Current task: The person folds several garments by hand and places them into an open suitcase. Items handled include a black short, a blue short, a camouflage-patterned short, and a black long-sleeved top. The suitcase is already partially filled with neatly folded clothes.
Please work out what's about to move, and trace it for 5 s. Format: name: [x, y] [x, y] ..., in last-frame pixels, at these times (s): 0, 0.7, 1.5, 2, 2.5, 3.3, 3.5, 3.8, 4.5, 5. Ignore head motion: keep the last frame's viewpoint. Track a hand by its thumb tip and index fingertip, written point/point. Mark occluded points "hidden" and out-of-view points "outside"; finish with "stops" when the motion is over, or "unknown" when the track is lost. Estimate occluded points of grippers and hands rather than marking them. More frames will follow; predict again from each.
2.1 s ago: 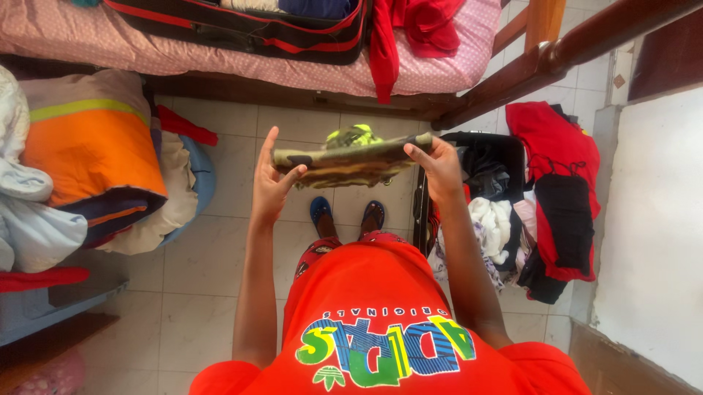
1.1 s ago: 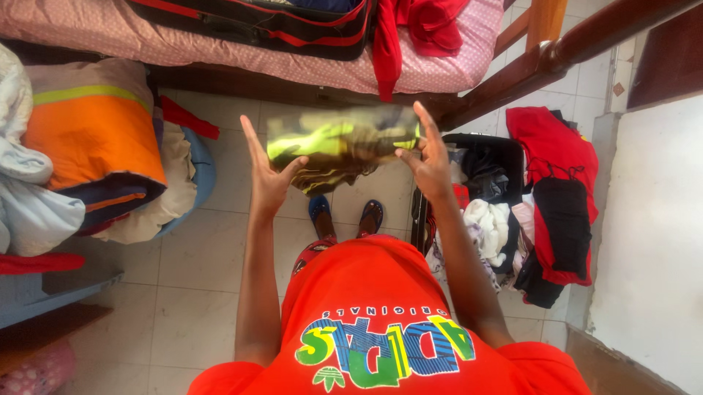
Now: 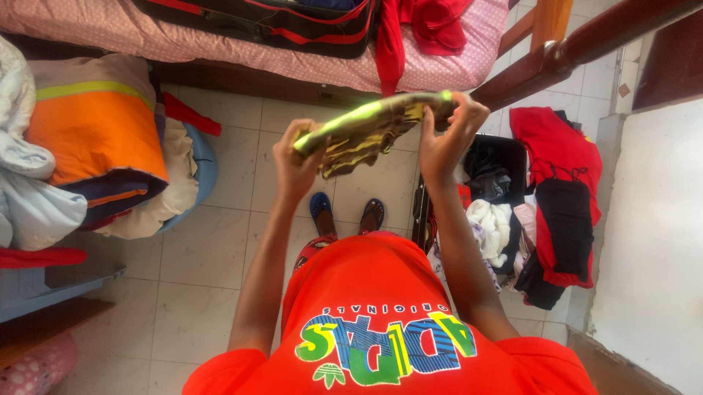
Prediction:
green camouflage shorts: [371, 127] [352, 125] [392, 133] [371, 137] [354, 122] [370, 148] [363, 145] [358, 151] [377, 151] [377, 140]
left hand: [328, 136]/[324, 131] [377, 153]/[366, 122] [333, 158]/[336, 139] [336, 155]/[342, 152] [331, 160]/[338, 151] [329, 174]/[330, 136] [313, 168]/[320, 136] [327, 167]/[316, 153] [338, 166]/[331, 144] [330, 146]/[337, 141]
right hand: [427, 109]/[449, 100] [367, 144]/[357, 144] [452, 123]/[433, 114] [443, 116]/[477, 100] [403, 130]/[386, 138] [389, 173]/[412, 128] [390, 168]/[405, 137] [393, 160]/[403, 148] [436, 134]/[437, 123] [436, 134]/[432, 117]

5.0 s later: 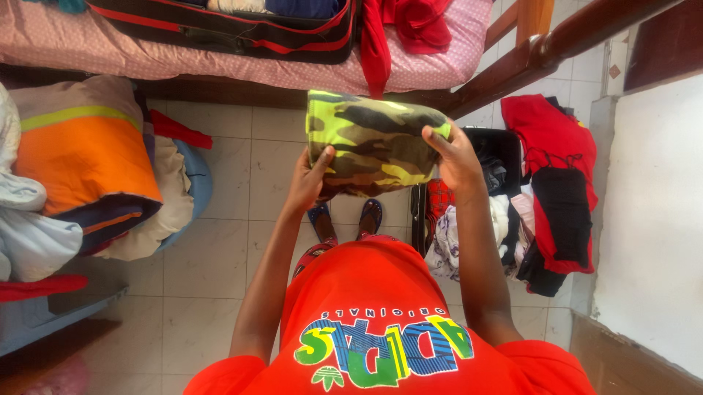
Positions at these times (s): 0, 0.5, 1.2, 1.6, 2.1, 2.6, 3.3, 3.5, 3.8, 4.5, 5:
green camouflage shorts: [373, 143] [351, 160] [327, 167] [316, 158] [275, 146] [254, 62] outside outside outside outside outside
left hand: [327, 151]/[335, 146] [315, 156]/[291, 138] [298, 189]/[299, 147] [280, 185]/[277, 146] [230, 145]/[223, 119] [197, 24]/[185, 20] outside outside outside outside outside
right hand: [429, 134]/[426, 117] [396, 151]/[412, 141] [359, 196]/[358, 150] [349, 188]/[360, 134] [325, 163]/[322, 129] [293, 70]/[294, 51] outside outside outside outside outside

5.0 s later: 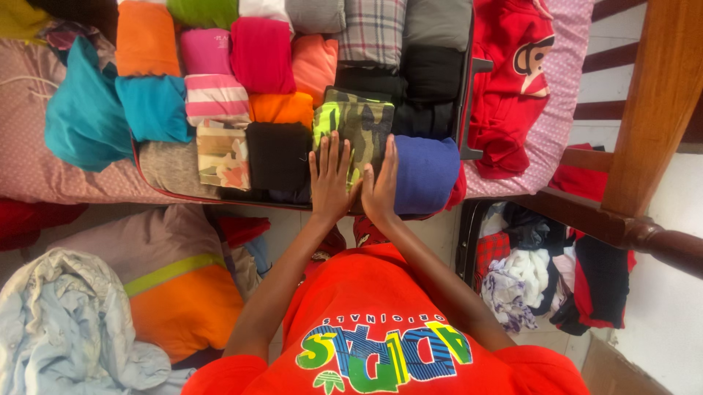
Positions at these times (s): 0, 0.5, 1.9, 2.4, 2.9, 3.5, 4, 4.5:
green camouflage shorts: [354, 137] [349, 142] [339, 150] [322, 172] stops
left hand: [360, 173]/[345, 141] [358, 175]/[345, 141] [368, 193]/[346, 154] [341, 201]/[331, 177] [347, 294]/[350, 277] [426, 380]/[428, 346] outside outside
right hand: [368, 165]/[389, 141] [359, 142]/[385, 121] [341, 146]/[364, 117] [343, 190]/[338, 170] [361, 274]/[350, 267] [436, 371]/[446, 353] outside outside

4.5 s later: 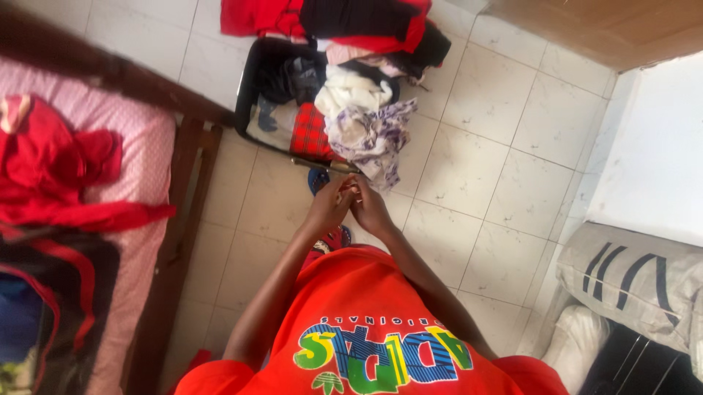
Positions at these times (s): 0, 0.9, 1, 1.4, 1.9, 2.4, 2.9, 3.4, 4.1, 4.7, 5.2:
black top with thin straps: [357, 15] [357, 15] [357, 15] [357, 15] outside [379, 101] [400, 90] [391, 116] [405, 131] [400, 123] [387, 136]
left hand: [353, 190]/[352, 173] [386, 54]/[387, 50] [390, 41]/[391, 40] [387, 28]/[388, 30] [379, 40]/[384, 44] [350, 56]/[363, 49] [423, 98]/[417, 97] [364, 124]/[365, 119] [363, 136]/[370, 109] [368, 144]/[380, 116] [343, 163]/[336, 153]
right hand: [348, 194]/[349, 174] [382, 51]/[386, 42] [385, 46]/[388, 35] [390, 25]/[391, 6] [390, 5]/outside [397, 54]/[407, 64] [405, 34]/[394, 50] [399, 78]/[394, 92] [409, 90]/[406, 66] [396, 130]/[390, 124] [370, 98]/[373, 104]

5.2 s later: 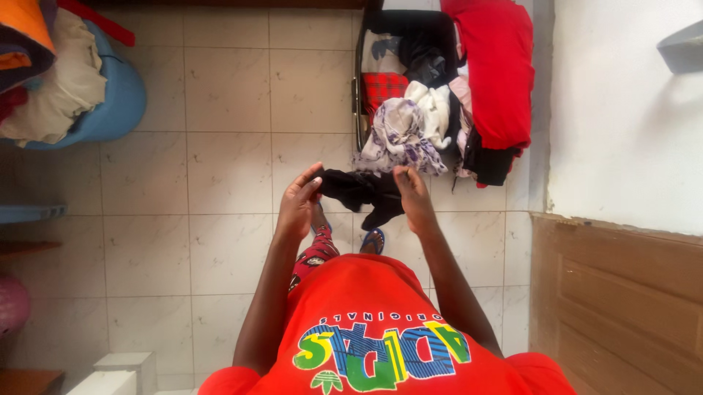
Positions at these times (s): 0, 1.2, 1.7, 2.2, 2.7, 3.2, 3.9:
black top with thin straps: [362, 192] [284, 45] [282, 14] outside [268, 5] outside outside
left hand: [319, 182]/[322, 165] [196, 75]/[193, 69] [219, 53]/[210, 42] [186, 30]/[190, 35] [184, 3]/[197, 9] outside outside
right hand: [398, 168]/[392, 172] [369, 13]/[361, 0] outside outside outside outside outside

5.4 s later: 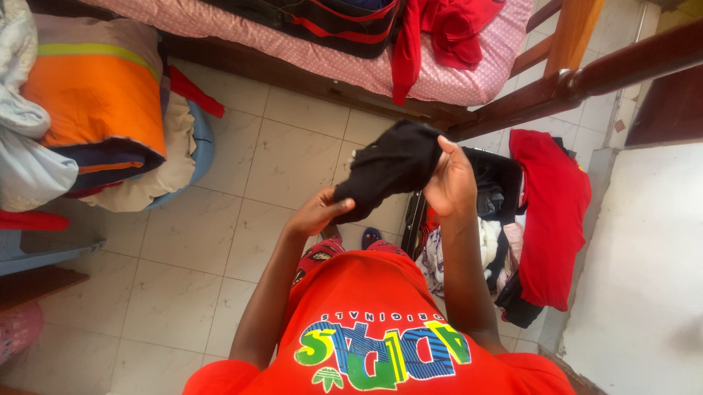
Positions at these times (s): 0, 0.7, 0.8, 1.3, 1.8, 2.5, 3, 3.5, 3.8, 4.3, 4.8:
black top with thin straps: [389, 168] [350, 169] [349, 169] [345, 152] [338, 148] [348, 133] [305, 45] outside outside outside outside
left hand: [349, 203]/[359, 199] [322, 169]/[324, 167] [321, 165]/[321, 171] [324, 162]/[332, 166] [311, 166]/[293, 149] [312, 145]/[310, 133] [323, 51]/[316, 40] outside outside outside outside
right hand: [445, 137]/[422, 130] [385, 162]/[376, 160] [385, 157]/[374, 159] [367, 159]/[368, 165] [365, 165]/[368, 139] [375, 124]/[384, 111] [334, 99]/[335, 68] [301, 17]/[295, 13] outside outside outside

